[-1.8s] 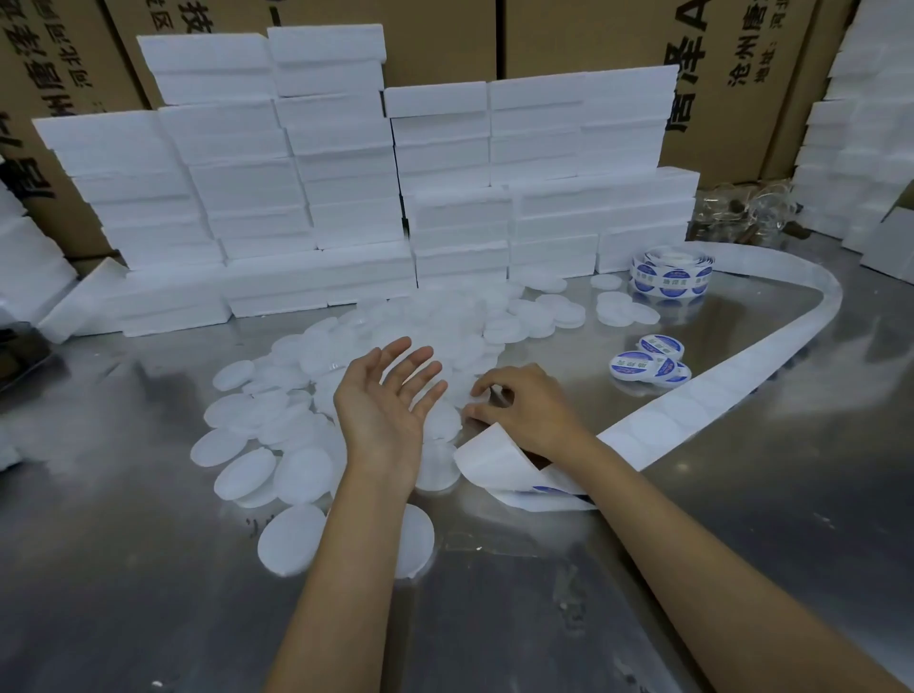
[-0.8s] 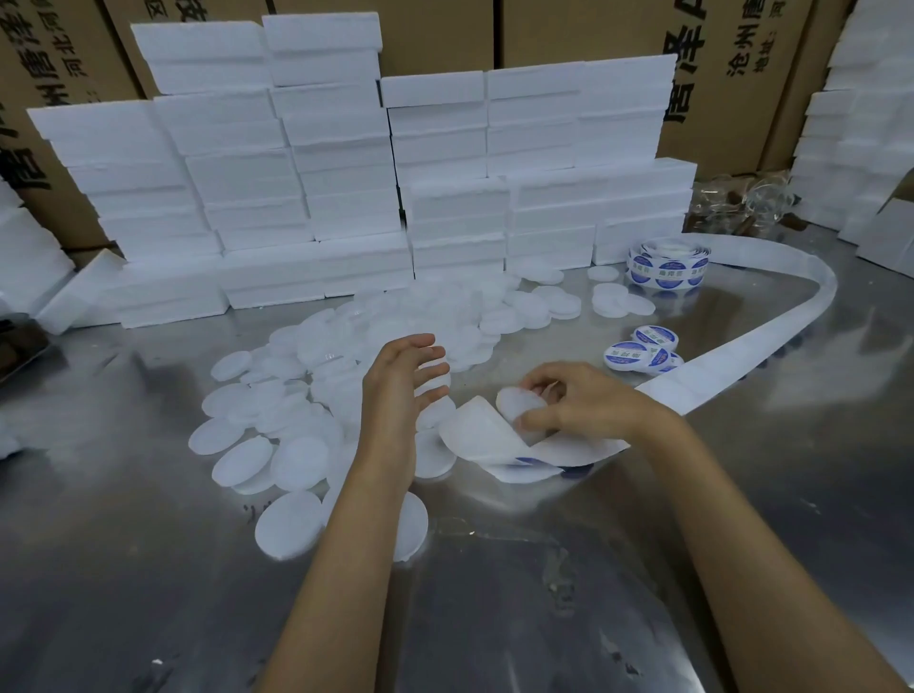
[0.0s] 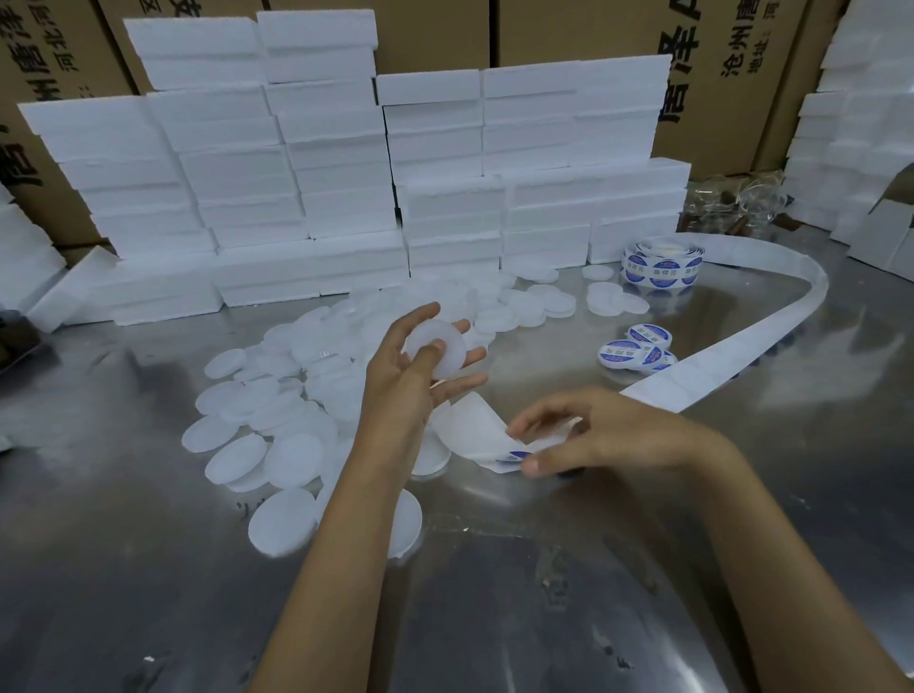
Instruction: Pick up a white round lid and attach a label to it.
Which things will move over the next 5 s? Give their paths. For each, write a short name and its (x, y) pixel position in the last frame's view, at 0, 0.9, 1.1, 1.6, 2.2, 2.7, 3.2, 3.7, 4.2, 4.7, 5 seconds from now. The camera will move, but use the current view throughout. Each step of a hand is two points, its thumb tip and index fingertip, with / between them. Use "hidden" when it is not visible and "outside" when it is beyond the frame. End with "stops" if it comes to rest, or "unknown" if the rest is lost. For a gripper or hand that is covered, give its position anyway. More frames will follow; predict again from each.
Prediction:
white round lid: (434, 350) (470, 374) (459, 377) (456, 381) (461, 360) (476, 355) (477, 352) (482, 352) (502, 357) (500, 357) (481, 375)
white label backing strip: (671, 389) (681, 387) (675, 390) (672, 397) (681, 416) stops
round blue and white label: (520, 456) (520, 405) (513, 403) (513, 408) (543, 342) (480, 353) (477, 351) (481, 352) (501, 358) (499, 356) (480, 375)
left hand: (436, 345)/(442, 307) (496, 377)/(491, 343) (490, 380)/(480, 350) (492, 381)/(474, 353) (429, 319)/(468, 322) (422, 316)/(480, 316) (437, 320)/(483, 317) (429, 321)/(481, 320) (456, 325)/(508, 322) (502, 349)/(507, 322) (461, 331)/(483, 337)
right hand: (524, 467)/(513, 444) (530, 395)/(526, 384) (523, 387)/(521, 369) (515, 391)/(509, 390) (534, 346)/(560, 327) (471, 359)/(491, 333) (468, 352)/(505, 311) (507, 336)/(497, 367) (530, 320)/(525, 387) (524, 323)/(523, 391) (483, 355)/(490, 413)

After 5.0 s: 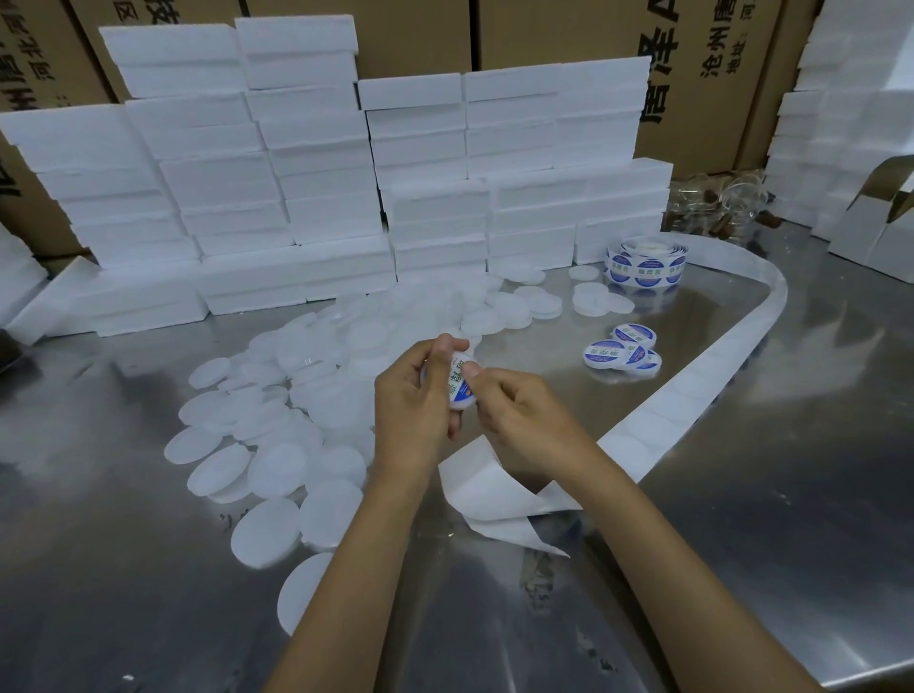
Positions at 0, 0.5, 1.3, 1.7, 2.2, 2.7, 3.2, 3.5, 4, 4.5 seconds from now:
white round lid: (461, 380) (475, 366) (603, 354) (596, 360) stops
white round lid: hidden hidden hidden (408, 411) (407, 396) (400, 369) (411, 361) (418, 370) (427, 373) (426, 384)
white label backing strip: (654, 429) (654, 429) (654, 429) (654, 429) (654, 429) (654, 429) (643, 400) (640, 394) (639, 399) (659, 388)
round blue and white label: (461, 380) (475, 366) (603, 352) (596, 358) stops
round blue and white label: hidden hidden hidden hidden hidden hidden (499, 437) (486, 403) (494, 398) (520, 368)
left hand: (443, 336)/(465, 342) (462, 361)/(470, 334) (416, 362)/(425, 344) (332, 378)/(346, 352) (329, 378)/(339, 351) (404, 371)/(417, 335) (454, 365)/(430, 326) (457, 365)/(433, 338) (465, 366)/(449, 346) (460, 395)/(446, 363)
right hand: (465, 360)/(472, 418) (495, 361)/(491, 406) (595, 358)/(576, 359) (487, 389)/(479, 392) (386, 410)/(409, 357) (452, 397)/(450, 370) (478, 417)/(478, 419) (476, 407)/(477, 361) (487, 403)/(479, 378) (519, 368)/(527, 351)

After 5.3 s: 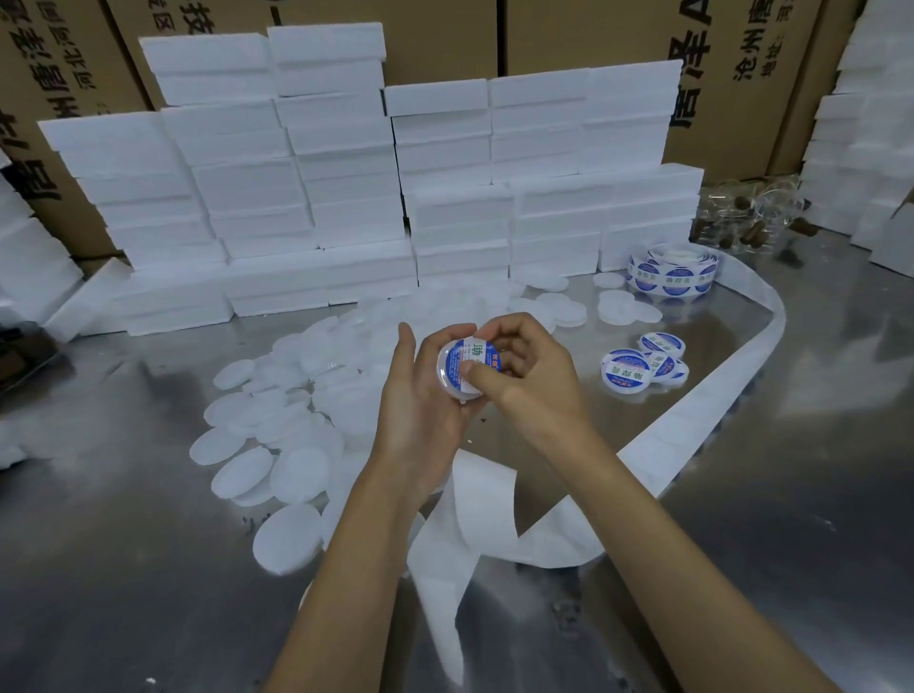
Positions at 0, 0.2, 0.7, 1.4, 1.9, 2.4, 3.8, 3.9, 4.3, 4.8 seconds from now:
white round lid: (466, 369) (471, 368) (465, 366) (468, 362) (493, 365) (478, 366) (632, 367) stops
white round lid: hidden hidden hidden hidden hidden hidden (431, 424) (431, 424) (428, 419) (444, 373)
round blue and white label: (471, 364) (473, 367) (465, 365) (467, 362) (492, 365) (477, 366) (632, 366) stops
left hand: (406, 328)/(474, 333) (415, 329)/(480, 336) (425, 330)/(477, 336) (416, 327)/(475, 328) (489, 359)/(499, 329) (469, 348)/(452, 359) (406, 370)/(413, 345) (381, 371)/(391, 346) (354, 374)/(368, 351) (448, 373)/(451, 335)
right hand: (463, 368)/(478, 340) (466, 367)/(479, 341) (457, 366)/(477, 334) (465, 354)/(491, 395) (517, 331)/(508, 386) (500, 351)/(492, 385) (625, 362)/(606, 369) (596, 366)/(581, 368) (410, 432)/(421, 395) (444, 392)/(458, 336)

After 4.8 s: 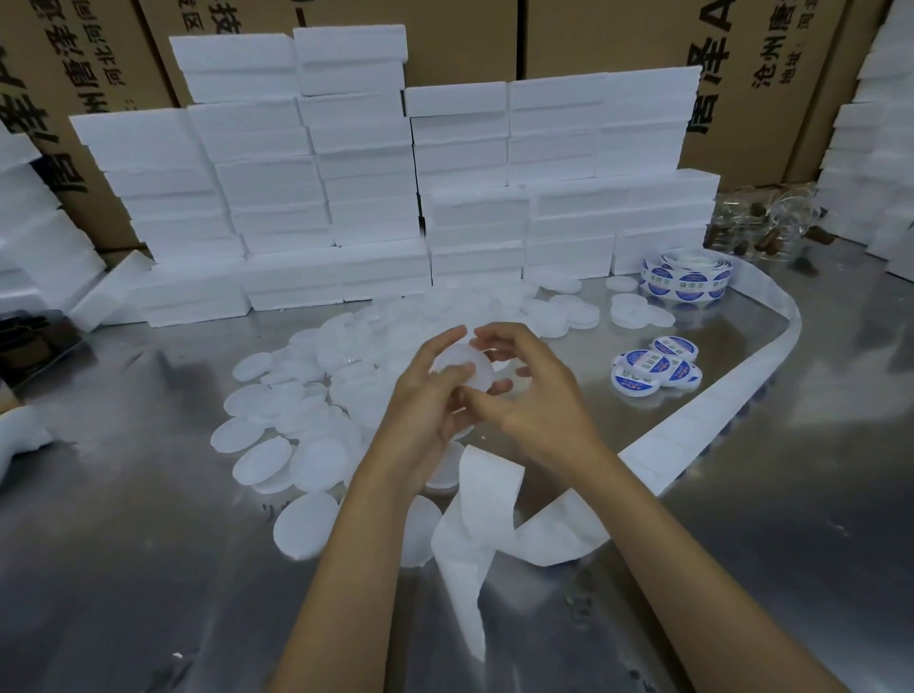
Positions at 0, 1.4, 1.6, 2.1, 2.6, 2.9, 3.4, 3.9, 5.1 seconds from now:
white round lid: (463, 369) (459, 380) (462, 381) (483, 397) (482, 379) (492, 376) (495, 372) (503, 365) (521, 373)
white label backing strip: (668, 450) (673, 420) (673, 418) (696, 402) (680, 443) stops
round blue and white label: hidden (517, 427) (519, 426) (563, 378) (506, 361) (500, 372) (504, 370) (513, 365) (525, 374)
left hand: (466, 369)/(469, 332) (493, 385)/(476, 349) (495, 385)/(478, 349) (510, 414)/(505, 372) (423, 331)/(494, 346) (434, 328)/(506, 341) (447, 330)/(504, 340) (440, 330)/(498, 334) (506, 379)/(518, 340)
right hand: (461, 388)/(477, 334) (511, 410)/(505, 384) (508, 409)/(505, 389) (567, 368)/(573, 349) (492, 368)/(502, 340) (486, 373)/(495, 346) (485, 373)/(494, 342) (495, 356)/(517, 390) (540, 350)/(543, 383)

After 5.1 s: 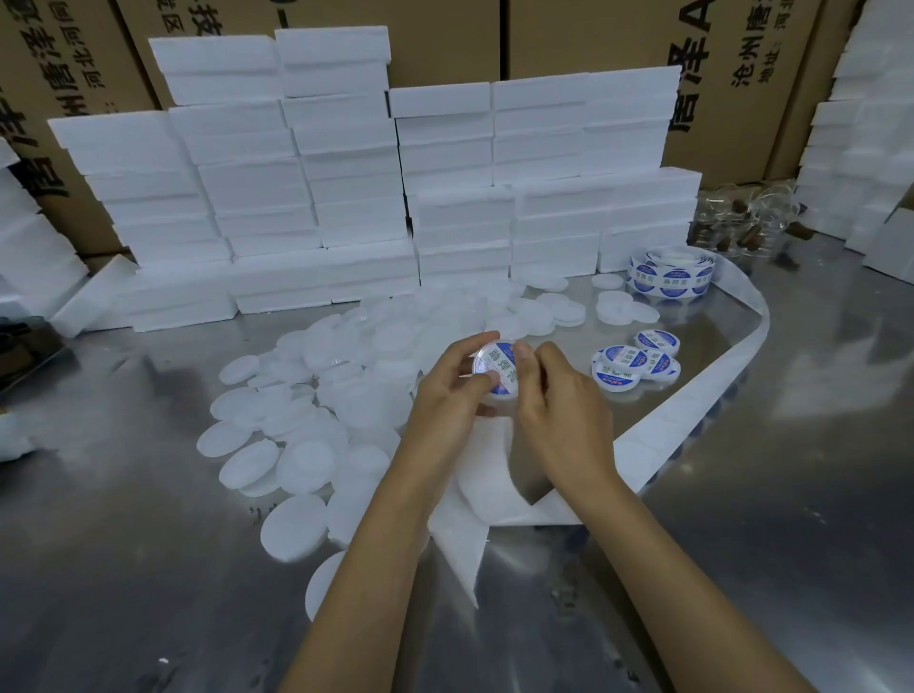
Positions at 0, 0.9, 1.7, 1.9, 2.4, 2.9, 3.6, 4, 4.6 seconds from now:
white round lid: (497, 370) (629, 363) (636, 398) stops
white round lid: hidden hidden (433, 418) (438, 418) (466, 359) (434, 358) (454, 352) (478, 385) (477, 396)
round blue and white label: (497, 370) (629, 362) (636, 396) stops
left hand: (491, 377)/(503, 339) (410, 355)/(428, 336) (353, 385)/(374, 360) (357, 385)/(377, 361) (478, 347)/(468, 323) (451, 354)/(453, 326) (509, 361)/(471, 317) (511, 401)/(500, 363) (502, 423)/(497, 381)
right hand: (524, 348)/(528, 381) (615, 375)/(599, 375) (473, 415)/(446, 413) (465, 422)/(457, 426) (499, 352)/(478, 356) (541, 539)/(513, 491) (517, 443)/(514, 441) (516, 432)/(531, 405) (515, 434)/(513, 420)

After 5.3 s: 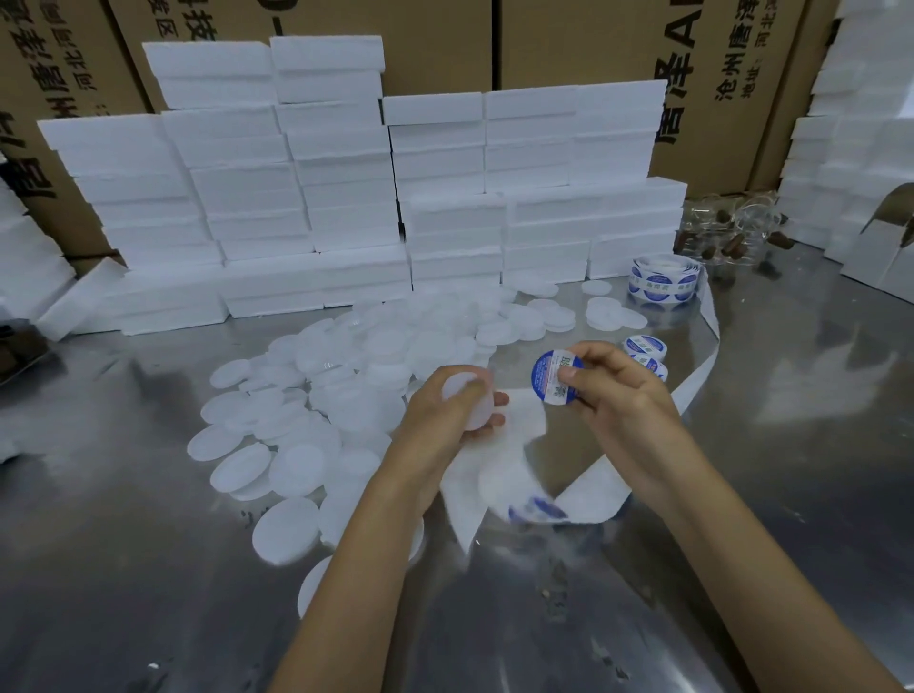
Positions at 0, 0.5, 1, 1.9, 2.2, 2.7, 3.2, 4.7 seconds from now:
white round lid: (468, 400) (457, 367) (468, 367) (470, 362) (480, 363) (483, 365) (474, 364) (637, 396)
white label backing strip: (600, 492) (627, 453) stops
round blue and white label: (557, 377) (464, 365) (471, 366) (470, 362) (480, 363) (483, 365) (473, 364) (637, 395)
left hand: (489, 376)/(487, 375) (399, 335)/(462, 335) (420, 331)/(474, 336) (420, 336)/(473, 333) (435, 337)/(486, 336) (462, 342)/(490, 338) (440, 340)/(485, 337) (349, 369)/(369, 357)
right hand: (558, 374)/(567, 354) (459, 369)/(465, 346) (463, 367)/(472, 344) (480, 345)/(496, 380) (457, 357)/(499, 379) (472, 356)/(503, 394) (466, 362)/(498, 403) (474, 357)/(465, 363)

